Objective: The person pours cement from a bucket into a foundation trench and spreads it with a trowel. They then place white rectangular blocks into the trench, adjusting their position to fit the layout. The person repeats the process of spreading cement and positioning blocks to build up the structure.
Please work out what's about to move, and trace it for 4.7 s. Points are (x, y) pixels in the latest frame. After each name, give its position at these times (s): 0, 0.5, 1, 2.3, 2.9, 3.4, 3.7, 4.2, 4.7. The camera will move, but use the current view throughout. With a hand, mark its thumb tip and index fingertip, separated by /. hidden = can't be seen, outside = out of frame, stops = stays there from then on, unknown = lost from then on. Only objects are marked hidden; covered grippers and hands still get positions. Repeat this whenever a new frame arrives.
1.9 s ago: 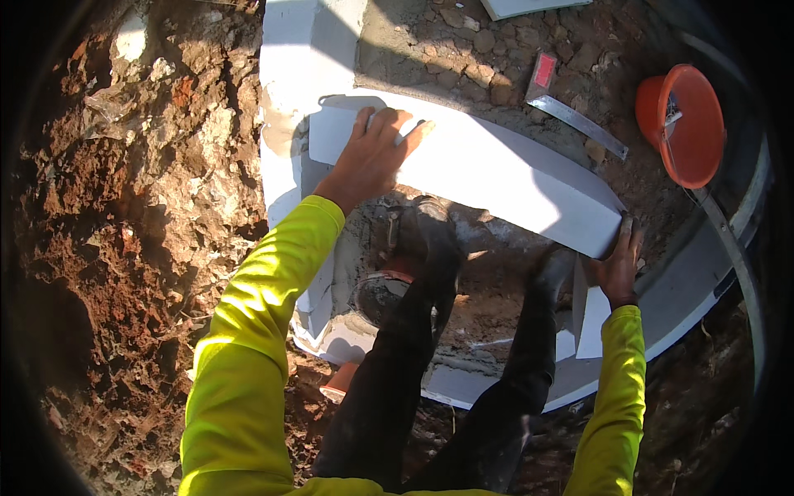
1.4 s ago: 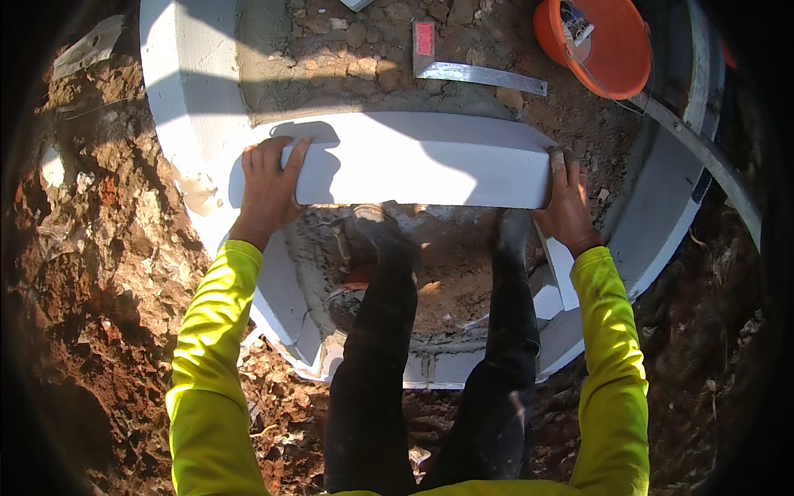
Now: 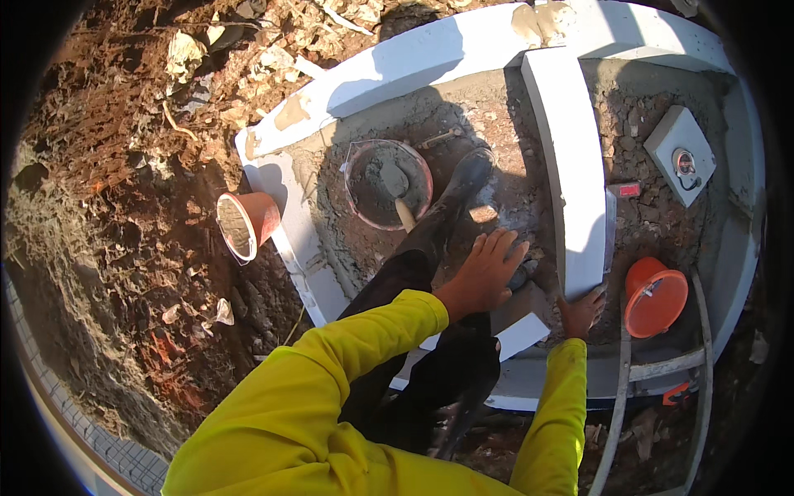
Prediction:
long white rectangular block: (572, 167) (573, 166) (577, 173) (571, 174) (575, 185) (571, 209) (541, 285) (322, 394) (253, 307)
left hand: (507, 287)/(527, 241) (486, 297)/(500, 256) (553, 131)/(600, 139) (535, 122)/(579, 132) (533, 121)/(577, 123) (523, 150)/(563, 139) (458, 222)/(504, 194) (339, 343)/(332, 302) (338, 321)/(305, 295)
right hand: (559, 297)/(604, 287) (562, 292)/(607, 278) (559, 297)/(601, 281) (550, 299)/(592, 280) (550, 289)/(592, 277) (548, 322)/(593, 304) (549, 399)/(595, 374) (495, 491)/(485, 460) (256, 359)/(252, 329)

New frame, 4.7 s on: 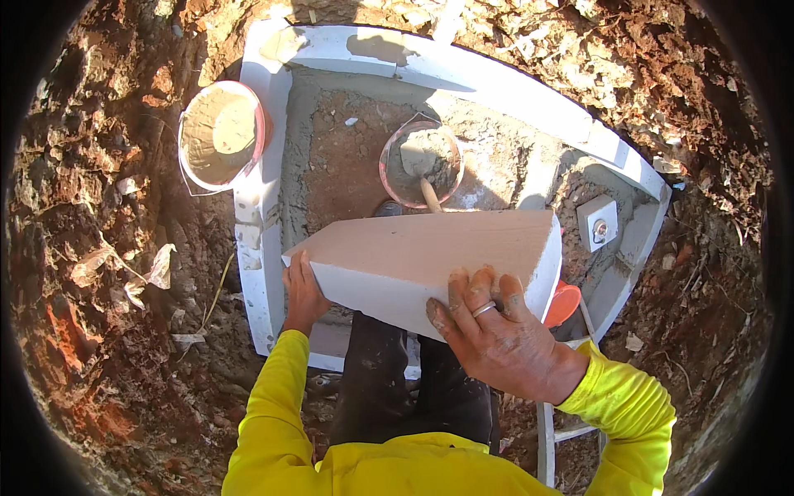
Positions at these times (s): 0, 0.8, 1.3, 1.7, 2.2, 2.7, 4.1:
long white rectangular block: (419, 267) (323, 150) (328, 131) (343, 137) (327, 148) stops
pink bucket of grey cement: (422, 165) (422, 165) (422, 165) (422, 165) (439, 166) (485, 219) (488, 183)
wooden-handled trowel: (424, 177) (424, 177) (424, 177) (425, 170) (466, 196) (493, 225) (543, 195)
left hand: (334, 289)/(308, 253) (334, 238)/(295, 226) (338, 234)/(296, 219) (373, 206)/(353, 181) (416, 158)/(410, 157) (470, 206)/(468, 205) (469, 175)/(468, 173)
right hand: (469, 333)/(450, 296) (349, 104)/(308, 112) (402, 180)/(401, 154) (417, 198)/(422, 188) (462, 226)/(468, 213) (485, 255)/(490, 241) (518, 220)/(529, 214)

